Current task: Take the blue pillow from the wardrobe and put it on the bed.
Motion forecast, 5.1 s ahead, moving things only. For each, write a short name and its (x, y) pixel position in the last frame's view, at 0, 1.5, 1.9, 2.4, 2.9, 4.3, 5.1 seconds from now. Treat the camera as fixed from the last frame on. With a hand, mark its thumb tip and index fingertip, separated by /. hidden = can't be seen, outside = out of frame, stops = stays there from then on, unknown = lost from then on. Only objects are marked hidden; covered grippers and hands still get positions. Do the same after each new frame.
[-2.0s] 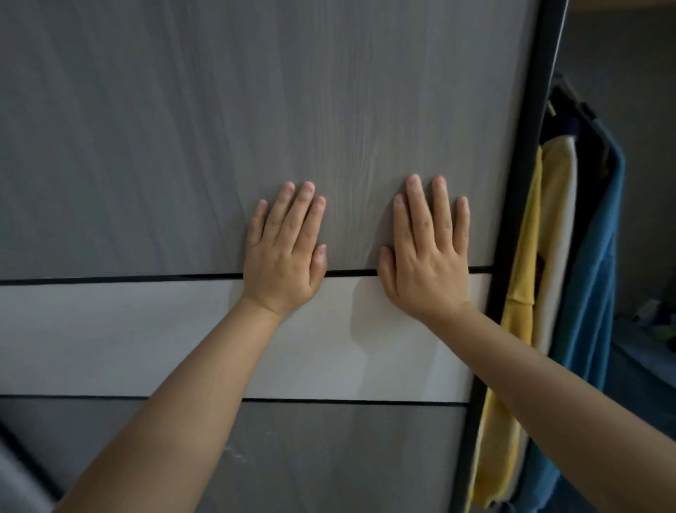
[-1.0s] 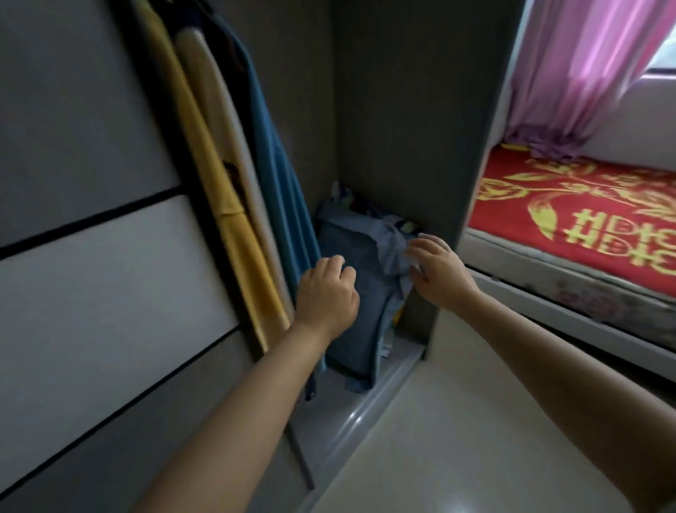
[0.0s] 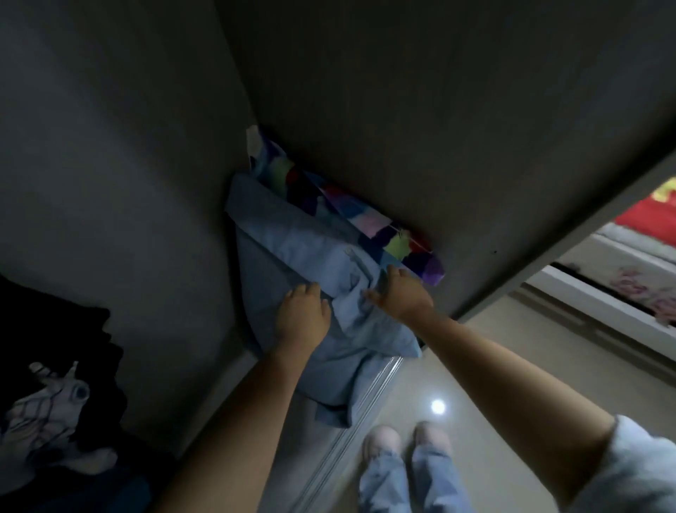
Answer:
blue pillow: (312, 291) outside outside outside outside (577, 73) (561, 30)
left hand: (320, 296)/(312, 289) outside outside outside outside outside (569, 9)/(562, 19)
right hand: (364, 290)/(389, 275) outside outside outside outside outside (610, 25)/(604, 34)

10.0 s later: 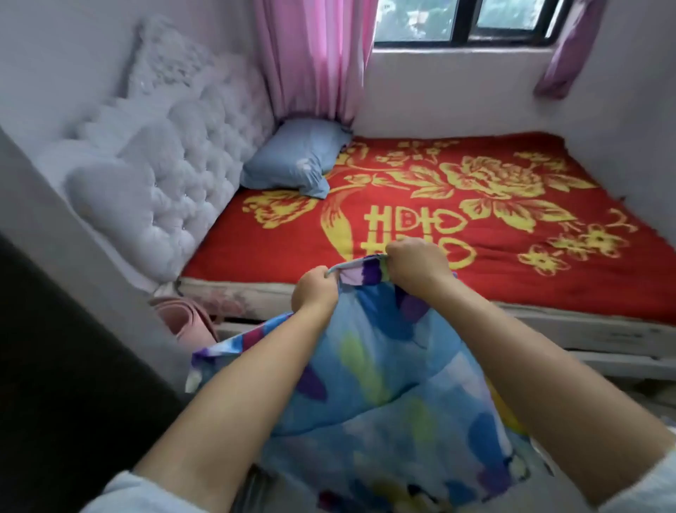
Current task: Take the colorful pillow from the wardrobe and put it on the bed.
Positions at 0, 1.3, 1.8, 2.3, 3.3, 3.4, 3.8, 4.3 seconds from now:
colorful feather-print pillow: (375, 391) (275, 192) (281, 219) (277, 220) (255, 210) (254, 210) (255, 208) (255, 215)
left hand: (331, 269)/(329, 293) (261, 190)/(263, 185) (261, 235)/(248, 220) (257, 225)/(251, 229) (231, 221)/(232, 220) (232, 223)/(235, 221) (232, 245)/(218, 245) (221, 263)/(209, 272)
right hand: (395, 252)/(397, 255) (303, 199)/(302, 197) (297, 232)/(313, 222) (310, 224)/(309, 225) (267, 221)/(272, 221) (262, 222)/(266, 223) (265, 238)/(272, 232) (278, 267)/(277, 262)

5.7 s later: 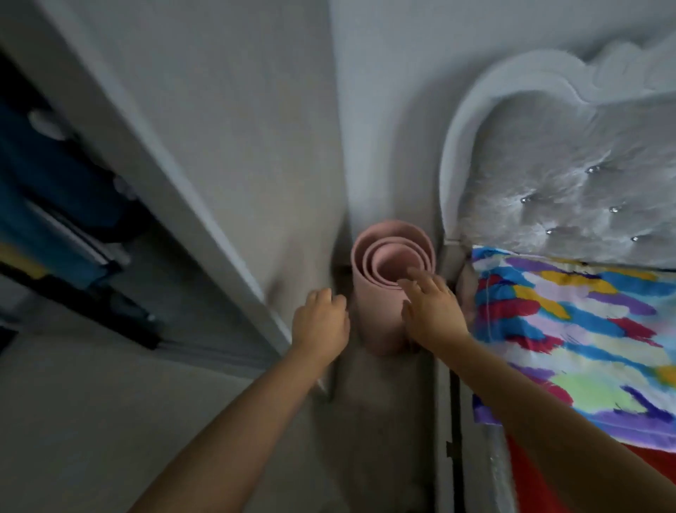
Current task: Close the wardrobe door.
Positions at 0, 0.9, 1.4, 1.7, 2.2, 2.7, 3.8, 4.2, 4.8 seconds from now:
gray sliding wardrobe door with white stripe: (26, 296) (26, 296) (26, 296) outside outside outside outside outside outside
left hand: (342, 309)/(334, 306) outside outside outside outside outside unknown
right hand: (404, 299)/(399, 276) outside outside outside outside outside outside outside outside

